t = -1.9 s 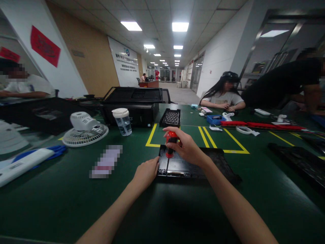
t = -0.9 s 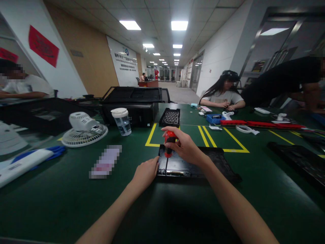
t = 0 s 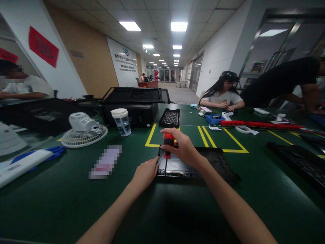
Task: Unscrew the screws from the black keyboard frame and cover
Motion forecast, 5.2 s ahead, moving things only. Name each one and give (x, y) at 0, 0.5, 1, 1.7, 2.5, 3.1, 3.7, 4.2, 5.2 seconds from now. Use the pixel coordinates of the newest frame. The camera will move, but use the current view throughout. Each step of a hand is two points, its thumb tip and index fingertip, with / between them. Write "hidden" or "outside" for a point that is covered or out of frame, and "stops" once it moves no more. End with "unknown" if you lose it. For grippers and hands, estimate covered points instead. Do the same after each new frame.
left hand: (159, 164)/(160, 159) (159, 164)/(160, 160) (159, 164)/(160, 163) (159, 164)/(160, 161) (160, 164)/(161, 160) (164, 170)/(161, 160) (165, 170)/(162, 162) (164, 170)/(162, 160) (156, 163)/(158, 162)

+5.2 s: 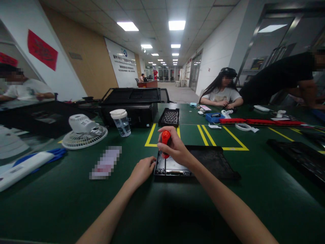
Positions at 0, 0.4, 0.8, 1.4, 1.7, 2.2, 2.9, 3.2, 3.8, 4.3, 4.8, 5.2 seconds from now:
right hand: (161, 145)/(160, 132) (164, 140)/(159, 130) (163, 140)/(160, 131) (161, 143)/(164, 132) (161, 143)/(167, 133) (162, 142)/(171, 134) (159, 144)/(166, 135) (161, 142)/(167, 138) (169, 136)/(162, 130) (169, 142)/(160, 132) (167, 143)/(159, 135) (166, 144)/(160, 134)

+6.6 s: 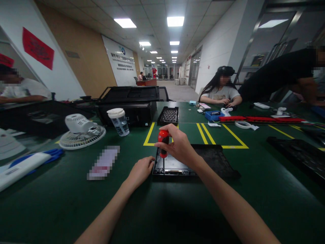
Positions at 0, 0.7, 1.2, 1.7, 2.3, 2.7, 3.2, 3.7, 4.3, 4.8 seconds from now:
right hand: (157, 143)/(160, 132) (156, 142)/(162, 134) (155, 141)/(165, 136) (160, 138)/(168, 134) (159, 140)/(163, 135) (171, 132)/(162, 134) (167, 134)/(161, 134) (167, 135)/(162, 134) (163, 139)/(166, 137) (160, 139)/(167, 138)

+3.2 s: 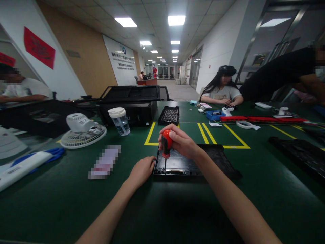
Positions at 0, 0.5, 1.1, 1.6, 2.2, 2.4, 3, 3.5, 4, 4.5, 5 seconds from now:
right hand: (170, 133)/(163, 133) (169, 135)/(164, 133) (165, 139)/(168, 137) (163, 139)/(169, 137) (161, 139)/(171, 139) (161, 138)/(172, 139) (164, 136)/(174, 137) (165, 136)/(165, 131) (171, 132)/(162, 131) (171, 132)/(163, 134) (169, 135)/(163, 133)

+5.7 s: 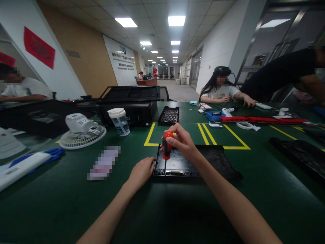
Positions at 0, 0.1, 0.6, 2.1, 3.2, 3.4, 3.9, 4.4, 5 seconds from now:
right hand: (168, 139)/(169, 135) (167, 140)/(169, 136) (161, 142)/(169, 140) (160, 137)/(168, 139) (172, 129)/(165, 135) (170, 131)/(164, 138) (171, 132)/(164, 137) (169, 132)/(165, 134) (167, 134)/(168, 133)

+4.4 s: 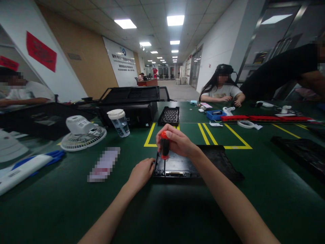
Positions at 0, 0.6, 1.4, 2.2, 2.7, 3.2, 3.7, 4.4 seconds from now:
right hand: (166, 133)/(162, 135) (164, 135)/(166, 134) (161, 133)/(169, 136) (162, 133)/(172, 138) (164, 133)/(173, 140) (166, 132)/(175, 136) (162, 134)/(160, 134) (166, 136)/(168, 142)

